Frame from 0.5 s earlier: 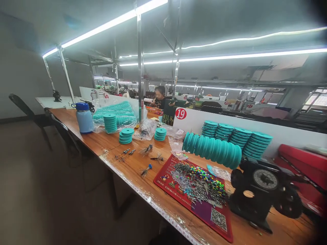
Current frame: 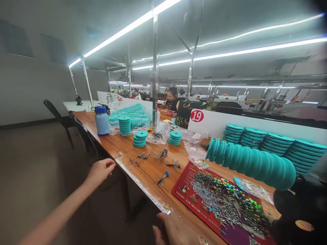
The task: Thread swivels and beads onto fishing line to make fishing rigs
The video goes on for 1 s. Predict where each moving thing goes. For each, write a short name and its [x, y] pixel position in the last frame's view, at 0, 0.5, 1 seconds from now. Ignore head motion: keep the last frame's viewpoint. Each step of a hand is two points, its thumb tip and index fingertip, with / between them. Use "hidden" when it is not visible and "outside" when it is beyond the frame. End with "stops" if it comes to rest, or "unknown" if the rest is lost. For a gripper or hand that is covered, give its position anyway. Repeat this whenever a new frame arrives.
thin clear fishing line: [137, 190] [135, 185] [137, 182]
left hand: [119, 164]/[117, 168] [116, 160]/[114, 160] [116, 161]/[114, 161]

